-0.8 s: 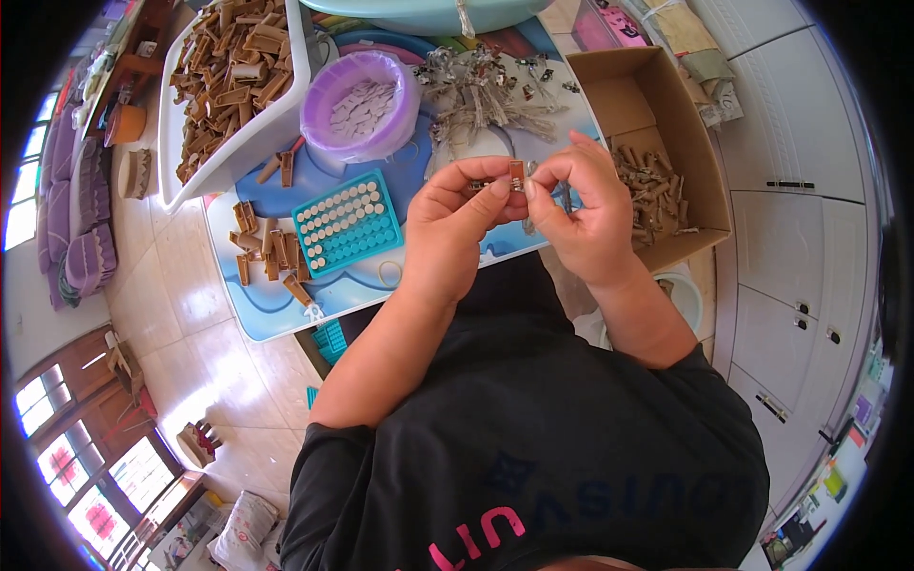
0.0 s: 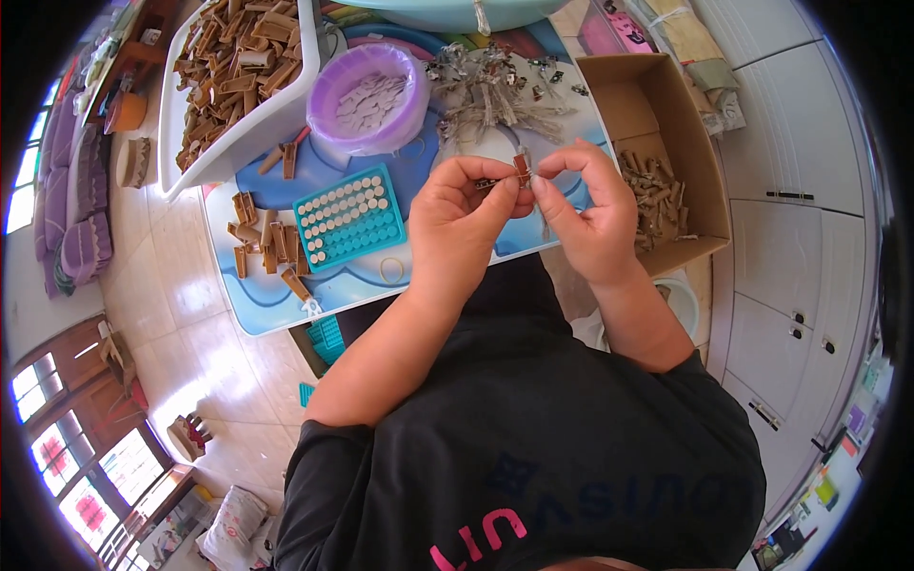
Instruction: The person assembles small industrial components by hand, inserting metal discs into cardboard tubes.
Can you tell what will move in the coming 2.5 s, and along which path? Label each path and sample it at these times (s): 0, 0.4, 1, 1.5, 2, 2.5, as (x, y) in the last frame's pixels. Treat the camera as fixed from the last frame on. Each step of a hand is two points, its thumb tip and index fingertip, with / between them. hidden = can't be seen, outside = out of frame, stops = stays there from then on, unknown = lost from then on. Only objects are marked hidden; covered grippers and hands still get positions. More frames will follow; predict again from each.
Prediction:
small brown component with metal clip and braided wires: (523, 171) (522, 172) (526, 191) (513, 205) (506, 208) (504, 209)
left hand: (513, 181)/(506, 172) (512, 178)/(509, 166) (523, 204)/(524, 177) (506, 219)/(501, 209) (498, 220)/(494, 213) (496, 218)/(494, 213)
right hand: (540, 184)/(552, 170) (539, 178)/(550, 171) (543, 193)/(550, 190) (527, 212)/(537, 209) (521, 217)/(528, 213) (520, 219)/(524, 214)

